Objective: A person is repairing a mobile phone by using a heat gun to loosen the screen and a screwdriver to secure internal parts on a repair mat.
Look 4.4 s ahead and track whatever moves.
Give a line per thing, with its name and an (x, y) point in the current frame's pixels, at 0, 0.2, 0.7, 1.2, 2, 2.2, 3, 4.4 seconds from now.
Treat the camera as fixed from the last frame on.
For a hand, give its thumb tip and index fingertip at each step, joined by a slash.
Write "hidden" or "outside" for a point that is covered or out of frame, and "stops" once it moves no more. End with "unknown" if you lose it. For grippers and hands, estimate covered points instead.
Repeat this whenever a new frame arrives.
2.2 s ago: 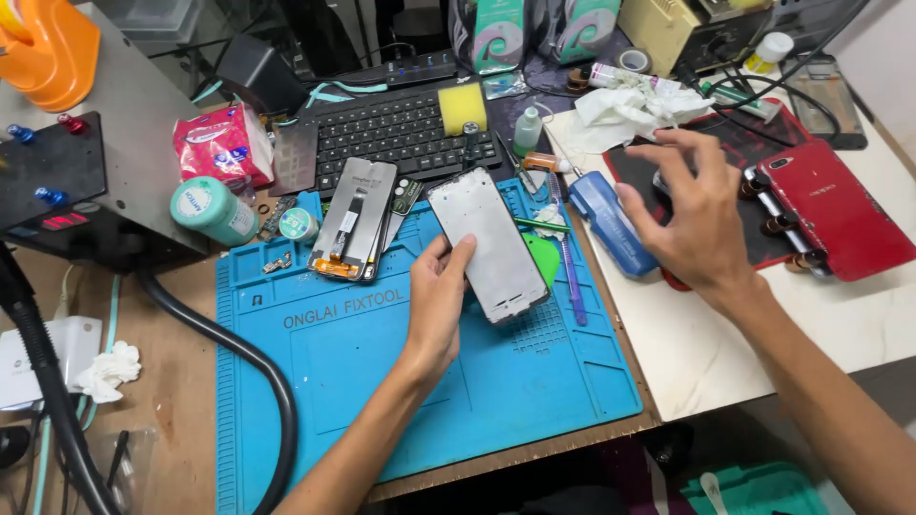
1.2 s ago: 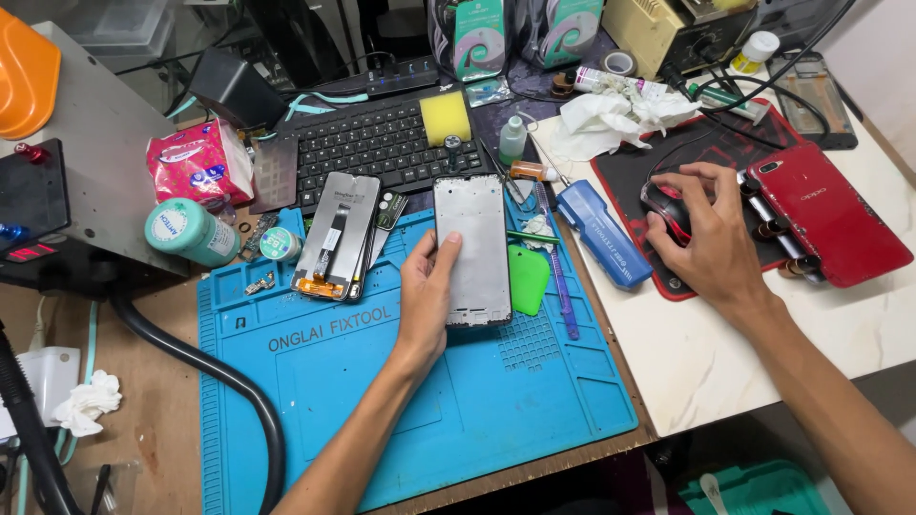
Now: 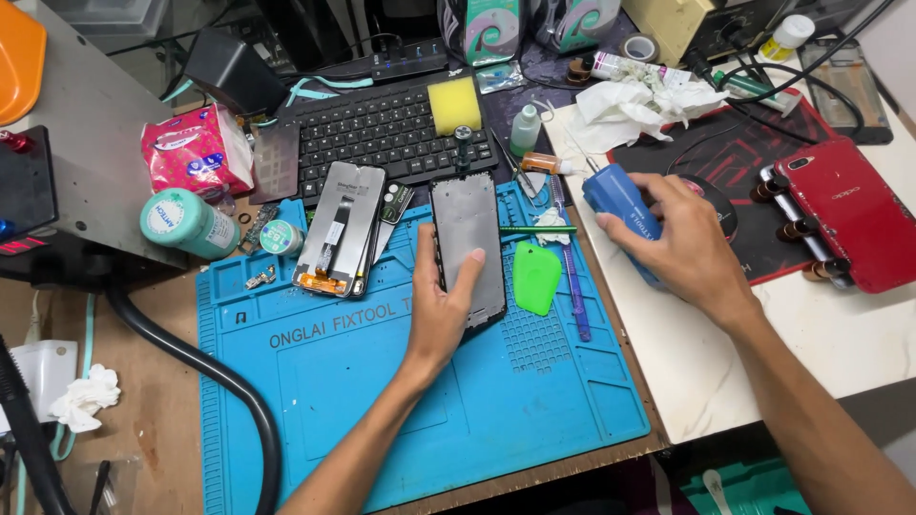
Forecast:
phone frame with silver plate: (469, 249) (463, 248) (450, 238) (452, 235) (451, 237) (451, 238) (456, 236) (447, 233)
blue electric screwdriver tool: (627, 219) (649, 212) (610, 236) (606, 248) (601, 249) stops
left hand: (478, 248)/(464, 225) (475, 248)/(462, 221) (466, 252)/(441, 212) (460, 274)/(451, 230) (462, 274)/(451, 230) (460, 274)/(449, 230) (461, 275)/(451, 231) (459, 254)/(453, 218)
right hand: (604, 221)/(626, 181) (643, 185)/(615, 172) (588, 255)/(589, 205) (578, 264)/(579, 220) stops

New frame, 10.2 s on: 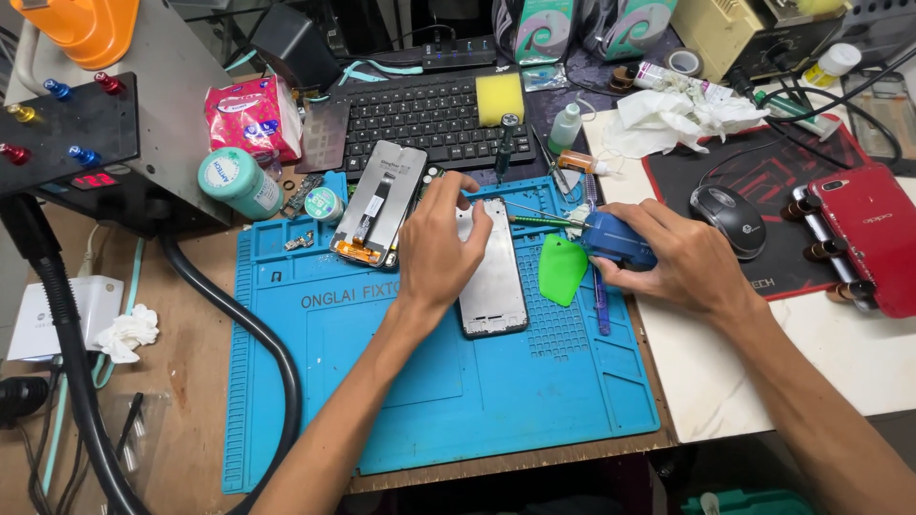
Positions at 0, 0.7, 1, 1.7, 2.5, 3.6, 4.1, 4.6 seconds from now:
blue electric screwdriver tool: (620, 240) (617, 245) (618, 246) (612, 250) (615, 258) (618, 261) (631, 232) (655, 214)
left hand: (477, 207)/(477, 192) (496, 220)/(501, 213) (494, 221)/(497, 215) (482, 225)/(490, 224) (504, 252)/(496, 244) (489, 261)/(488, 266) (480, 215)/(475, 212) (514, 195)/(524, 195)
right hand: (597, 258)/(599, 211) (594, 263)/(596, 216) (596, 262)/(598, 215) (596, 268)/(595, 221) (596, 282)/(597, 233) (601, 283)/(598, 235) (610, 253)/(619, 205) (622, 234)/(652, 186)

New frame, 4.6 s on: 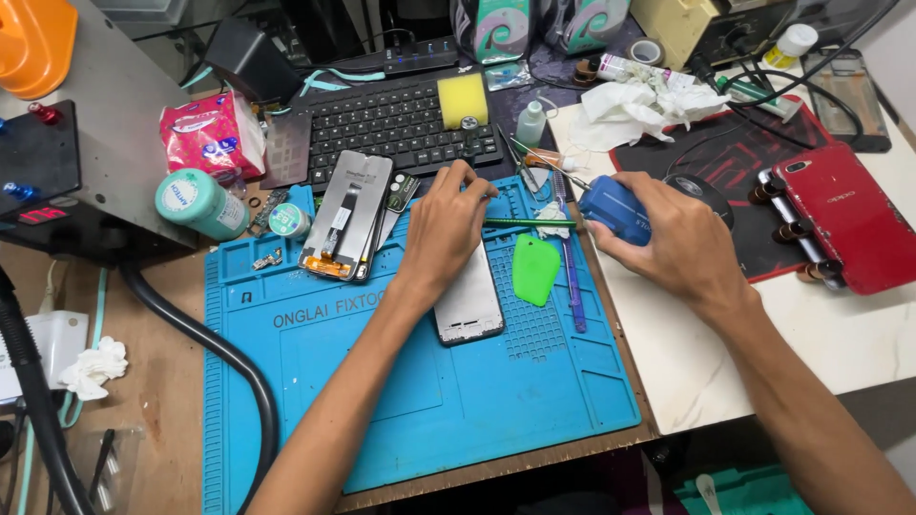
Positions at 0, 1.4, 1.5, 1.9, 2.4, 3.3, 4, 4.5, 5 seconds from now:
phone frame with silver plate: (467, 286) (467, 286) (467, 286) (467, 286) (467, 286) (449, 261) (472, 254) (450, 270) (449, 272)
blue electric screwdriver tool: (618, 210) (621, 227) (631, 247) stops
black heat gun with hose: (6, 300) (6, 300) (6, 300) (6, 300) (6, 300) outside (4, 253) (116, 315) (259, 239)
left hand: (480, 199)/(490, 198) (464, 247)/(420, 300) (437, 241)/(389, 295) (199, 221)/(240, 297) (9, 321)/(80, 279) outside outside/(2, 247) (103, 285)/(82, 288) (282, 210)/(283, 198)
right hand: (590, 231)/(617, 180) (579, 223)/(633, 180) (569, 216)/(601, 170) (390, 324)/(378, 323) (299, 392)/(296, 379) (391, 336)/(402, 305) (461, 290)/(461, 289) (482, 289)/(481, 291) (480, 286)/(480, 291)

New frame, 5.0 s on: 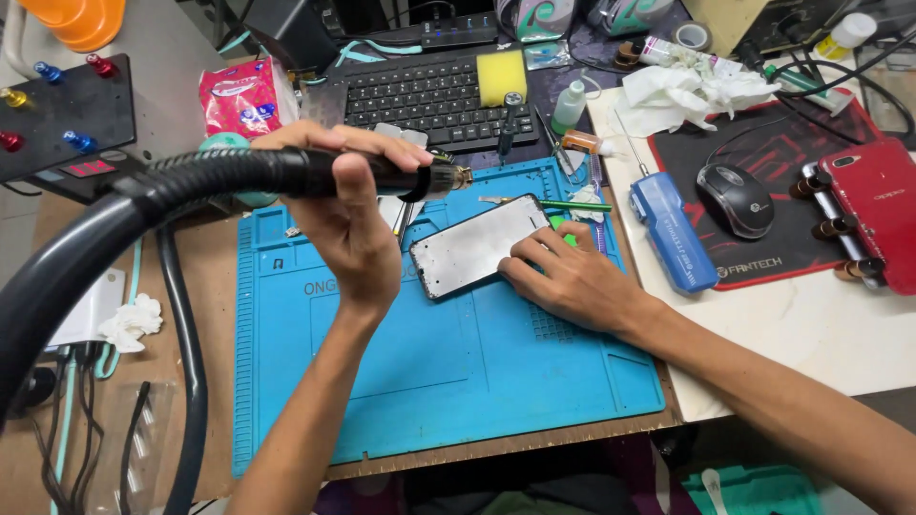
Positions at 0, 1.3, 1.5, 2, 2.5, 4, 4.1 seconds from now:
black heat gun with hose: (351, 175) (410, 169) (412, 169) (387, 193) (389, 186) (401, 187) (401, 188)
left hand: (351, 159)/(345, 151) (433, 101)/(430, 172) (441, 110)/(438, 182) (407, 136)/(402, 204) (412, 135)/(402, 201) (417, 137)/(412, 195) (415, 135)/(411, 196)

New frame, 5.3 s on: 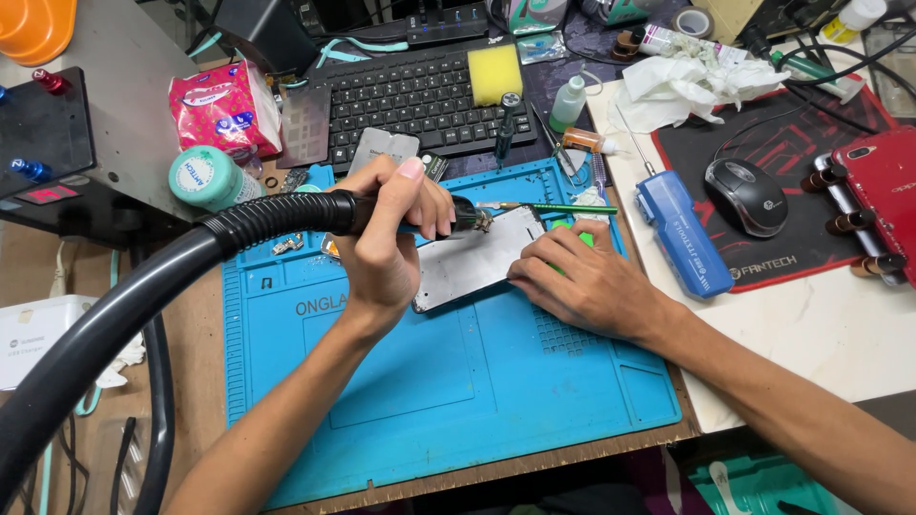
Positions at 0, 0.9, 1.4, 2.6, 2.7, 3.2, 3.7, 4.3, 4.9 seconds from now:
black heat gun with hose: (405, 215) (414, 213) (400, 214) (387, 208) (387, 208) (392, 210) stops

